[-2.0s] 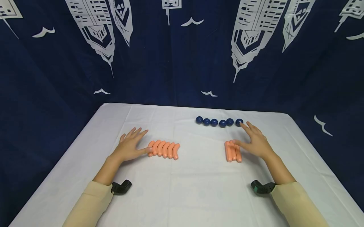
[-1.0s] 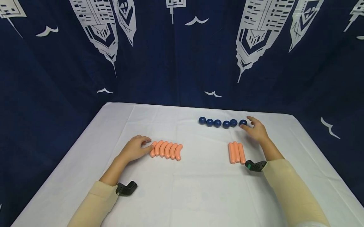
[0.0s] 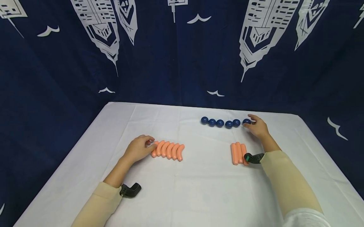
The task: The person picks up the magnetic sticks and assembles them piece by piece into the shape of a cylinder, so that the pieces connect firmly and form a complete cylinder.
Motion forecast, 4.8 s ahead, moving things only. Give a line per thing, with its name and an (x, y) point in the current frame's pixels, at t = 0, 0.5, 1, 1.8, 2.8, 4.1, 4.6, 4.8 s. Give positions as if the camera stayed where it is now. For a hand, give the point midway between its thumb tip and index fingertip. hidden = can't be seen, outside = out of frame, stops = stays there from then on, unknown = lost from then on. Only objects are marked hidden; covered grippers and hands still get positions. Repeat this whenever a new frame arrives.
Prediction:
blue magnetic ball: (247, 122) (247, 123) (247, 123) (248, 122) (234, 131) (212, 142) stops
curved orange magnetic stick: (180, 152) (180, 152) (180, 152) (184, 149) (193, 145) (202, 142) stops
left hand: (160, 143) (169, 140) (185, 147) (188, 150) (197, 146) (207, 142) stops
right hand: (250, 119) (250, 121) (250, 121) (251, 120) (237, 129) (214, 142) stops

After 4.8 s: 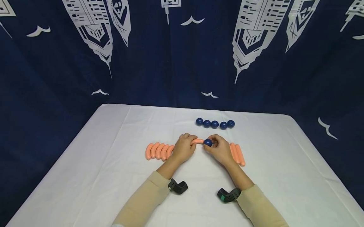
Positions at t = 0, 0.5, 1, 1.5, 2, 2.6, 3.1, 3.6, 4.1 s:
curved orange magnetic stick: (169, 151) (169, 151) (169, 151) (169, 151) (169, 151) (169, 151) (169, 156) (176, 156) (186, 159)
left hand: (200, 141) (199, 139) (198, 139) (198, 137) (192, 140) (176, 148) (175, 152) (180, 155) (191, 160)

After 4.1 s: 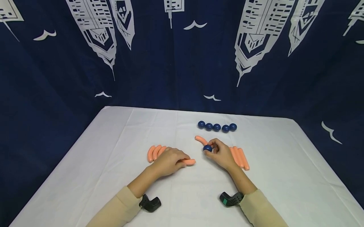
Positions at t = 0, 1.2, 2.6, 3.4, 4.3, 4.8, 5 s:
curved orange magnetic stick: (201, 139) (202, 139) (200, 140) (198, 140) (192, 147) (191, 152) (192, 152)
curved orange magnetic stick: (188, 162) (200, 158) (198, 158) (198, 157) (203, 164) (209, 164) (211, 164)
left hand: (192, 162) (205, 159) (204, 159) (204, 159) (198, 147) (197, 150) (198, 151)

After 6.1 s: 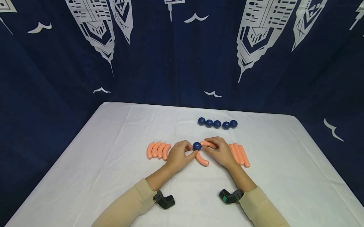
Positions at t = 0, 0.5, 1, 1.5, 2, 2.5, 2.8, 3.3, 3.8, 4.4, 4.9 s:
right hand: (208, 143) (206, 145) (208, 144) (209, 144) (213, 139) (222, 130) (229, 126) (238, 122) (238, 122) (239, 124) (242, 125)

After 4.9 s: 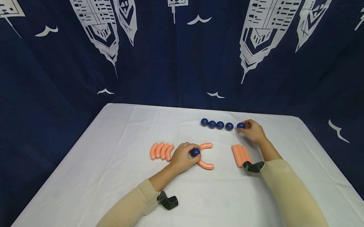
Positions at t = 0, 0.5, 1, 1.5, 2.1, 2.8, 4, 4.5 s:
blue magnetic ball: (241, 126) (239, 130) (233, 132) (223, 136) (215, 140) (214, 145) stops
right hand: (245, 126) (243, 129) (237, 133) (226, 136) (218, 141) (217, 145) stops

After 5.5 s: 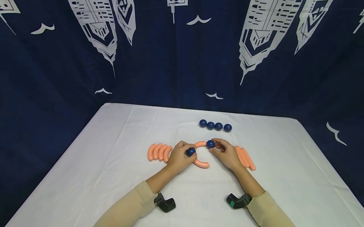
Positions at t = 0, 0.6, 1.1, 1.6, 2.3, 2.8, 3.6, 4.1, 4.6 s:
right hand: (215, 144) (215, 144) (217, 140) (231, 133) (235, 130) (231, 127) (236, 128) (235, 129) (230, 133)

